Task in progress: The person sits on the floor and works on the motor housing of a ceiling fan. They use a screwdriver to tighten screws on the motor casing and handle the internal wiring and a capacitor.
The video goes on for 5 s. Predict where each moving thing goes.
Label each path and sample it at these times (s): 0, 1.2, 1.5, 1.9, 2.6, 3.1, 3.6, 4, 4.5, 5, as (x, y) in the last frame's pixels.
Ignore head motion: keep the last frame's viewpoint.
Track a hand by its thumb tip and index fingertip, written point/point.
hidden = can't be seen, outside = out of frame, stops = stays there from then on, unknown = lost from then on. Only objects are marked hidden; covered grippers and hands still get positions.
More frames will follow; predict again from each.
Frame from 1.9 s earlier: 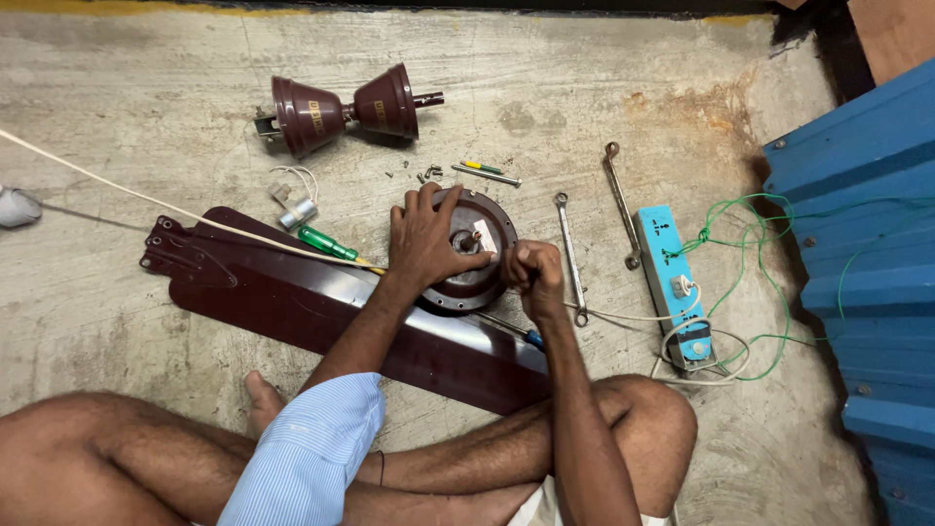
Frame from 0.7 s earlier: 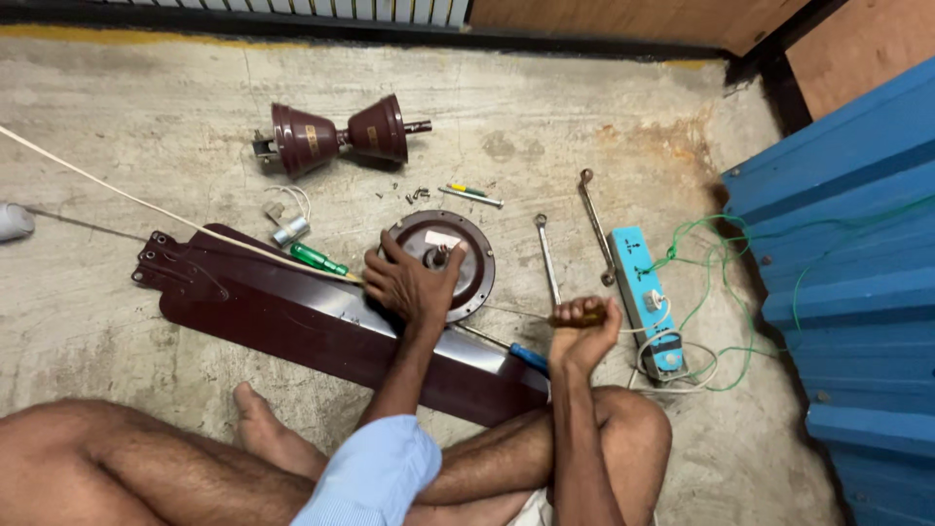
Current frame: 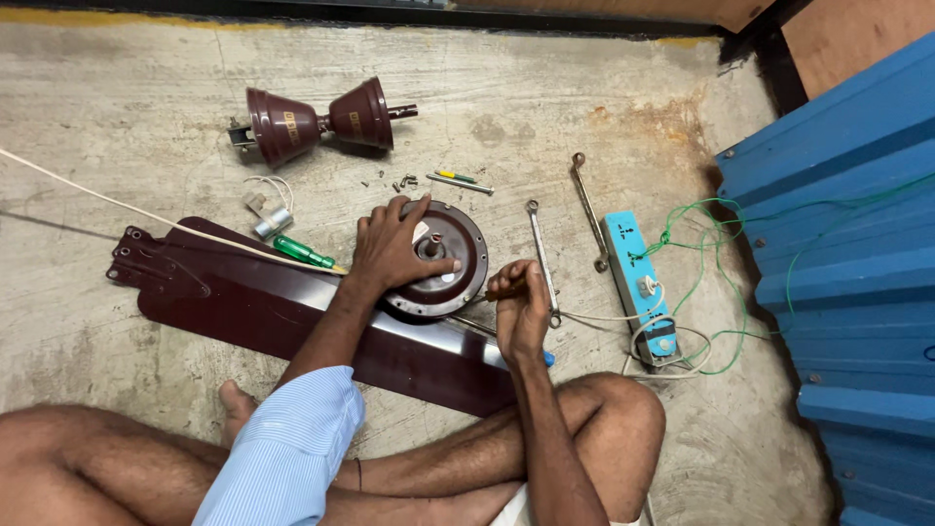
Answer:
yellow-handled screwdriver: (494, 294) (486, 261) hidden hidden hidden (514, 300) (496, 308) (509, 283) (502, 268) (498, 267)
left hand: (456, 273)/(422, 198) (462, 252)/(396, 199) (464, 254)/(396, 197) (462, 249)/(397, 193) (463, 250)/(391, 194) (416, 288)/(371, 216) (425, 307)/(384, 224) (440, 305)/(413, 208) stops
right hand: (539, 265)/(518, 275) (504, 238)/(497, 255) (498, 231)/(505, 259) (512, 223)/(509, 257) (527, 225)/(514, 251) (548, 279)/(551, 271) (504, 294)/(523, 290) (511, 275)/(526, 269) (502, 261)/(513, 254) (500, 260)/(512, 253)

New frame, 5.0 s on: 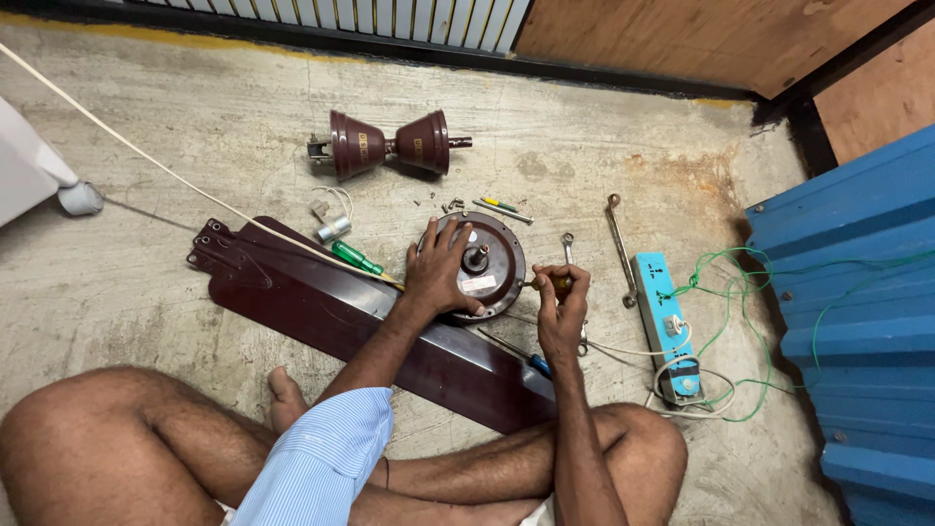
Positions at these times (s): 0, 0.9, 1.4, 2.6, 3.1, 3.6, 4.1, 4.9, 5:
yellow-handled screwdriver: (541, 283) (523, 269) hidden (553, 318) (537, 293) (542, 291) (539, 287) stops
left hand: (478, 317)/(466, 226) (477, 322)/(467, 225) (488, 319)/(481, 222) (488, 294)/(452, 224) (491, 289)/(461, 220) (493, 288)/(453, 216) stops
right hand: (543, 276)/(554, 271) (545, 246)/(538, 279) (561, 232)/(557, 264) (594, 293)/(588, 296) (571, 275)/(569, 274) (555, 281)/(570, 269) (554, 273)/(564, 265) (530, 269)/(534, 274) (544, 262)/(533, 274)

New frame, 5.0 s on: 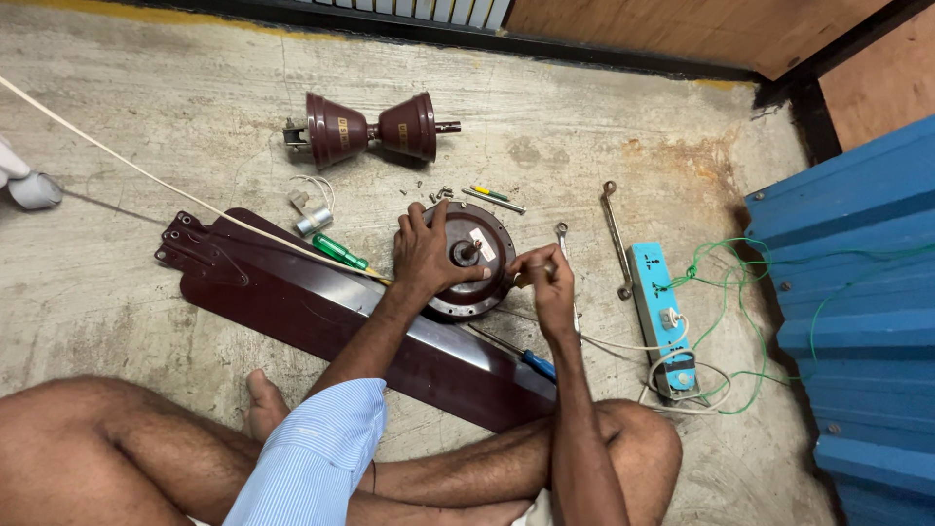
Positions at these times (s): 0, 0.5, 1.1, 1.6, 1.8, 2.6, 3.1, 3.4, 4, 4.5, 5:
yellow-handled screwdriver: (532, 273) (511, 272) (526, 268) (526, 270) (523, 272) (527, 293) (513, 286) (513, 281) (502, 289) hidden hidden
right hand: (537, 253)/(527, 265) (528, 247)/(529, 281) (549, 237)/(541, 276) (555, 243)/(534, 273) (565, 231)/(546, 262) (554, 268)/(544, 275) (525, 273)/(518, 284) (528, 267)/(521, 280) (504, 280)/(499, 296) (507, 271)/(522, 299) (525, 261)/(516, 302)

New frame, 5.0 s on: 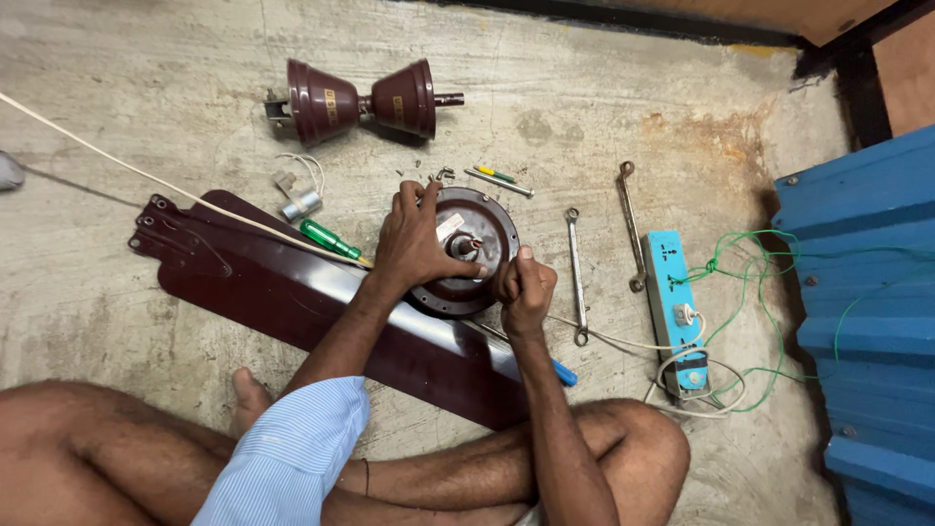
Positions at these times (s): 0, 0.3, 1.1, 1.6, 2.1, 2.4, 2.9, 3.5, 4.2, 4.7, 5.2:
round maroon fan motor housing: (459, 253) (463, 250) (464, 242) (455, 246) (456, 244) (458, 243) (460, 247) (460, 245) (456, 236) (461, 238) (465, 235)
yellow-handled screwdriver: hidden hidden (567, 302) (518, 285) (510, 276) (510, 277) (510, 279) (511, 282) (562, 308) (528, 304) (536, 311)
left hand: (483, 277)/(433, 184) (485, 272)/(434, 180) (477, 280)/(396, 210) (478, 275)/(426, 192) (481, 275)/(428, 191) (481, 275)/(430, 191) (482, 273)/(433, 192) (486, 265)/(434, 196) (466, 263)/(402, 207) (430, 272)/(396, 204) (328, 293)/(320, 235)
right hand: (530, 251)/(519, 295) (530, 251)/(511, 292) (641, 270)/(611, 293) (563, 244)/(547, 283) (534, 246)/(529, 291) (512, 256)/(519, 297) (516, 258)/(513, 297) (540, 252)/(523, 288) (617, 281)/(602, 300) (521, 311)/(527, 286) (472, 329)/(489, 291)

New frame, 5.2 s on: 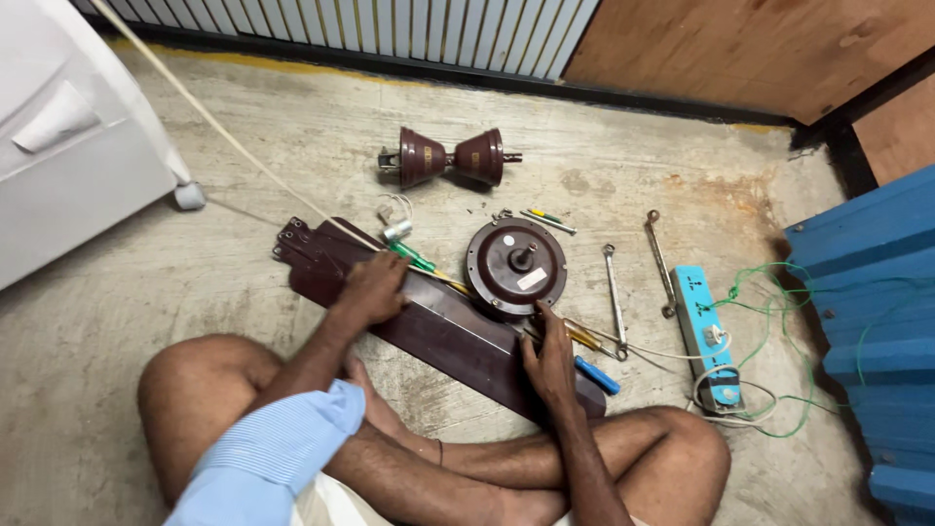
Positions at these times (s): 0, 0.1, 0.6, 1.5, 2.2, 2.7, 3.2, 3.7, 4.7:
silver capacitor with white wires: (397, 231) (397, 231) (397, 231) (417, 220) (515, 321) (470, 369) (481, 371) (477, 363) (478, 344)
left hand: (409, 302)/(408, 256) (417, 302)/(416, 258) (422, 307)/(422, 272) (425, 229)/(413, 205) (518, 336)/(516, 290) (475, 354)/(481, 344) (485, 360)/(487, 347) (481, 349)/(490, 340) (485, 322)/(490, 321)
right hand: (525, 334)/(539, 300) (523, 335)/(540, 301) (581, 329)/(583, 320) (549, 336)/(548, 326) (538, 315)/(536, 305) (556, 271)/(560, 258) (536, 256)/(534, 246) (537, 259)/(538, 248) (540, 284)/(543, 275)

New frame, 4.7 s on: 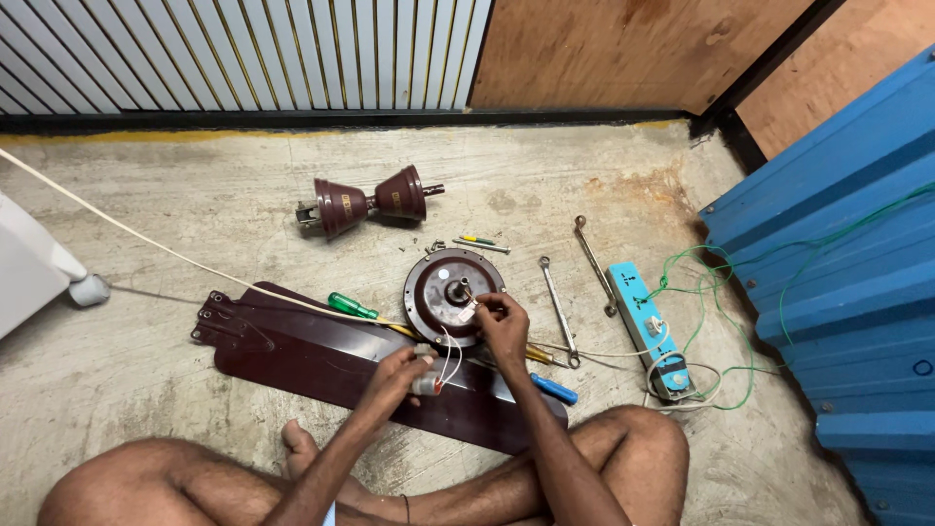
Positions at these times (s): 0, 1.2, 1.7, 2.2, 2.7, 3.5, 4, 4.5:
silver capacitor with white wires: (425, 386) (423, 331) (417, 333) (413, 334) (399, 333) (402, 336) (414, 344) (426, 346)
left hand: (428, 361)/(435, 358) (432, 315)/(428, 295) (422, 317)/(427, 301) (412, 315)/(420, 308) (395, 311)/(409, 310) (401, 313)/(413, 312) (421, 323)/(413, 317) (431, 330)/(432, 325)
right hand: (479, 309)/(480, 300) (470, 300)/(474, 298) (473, 334)/(472, 314) (486, 331)/(492, 314) (455, 291)/(456, 265) (448, 299)/(463, 276) (461, 293)/(465, 277) (473, 313)/(470, 295)

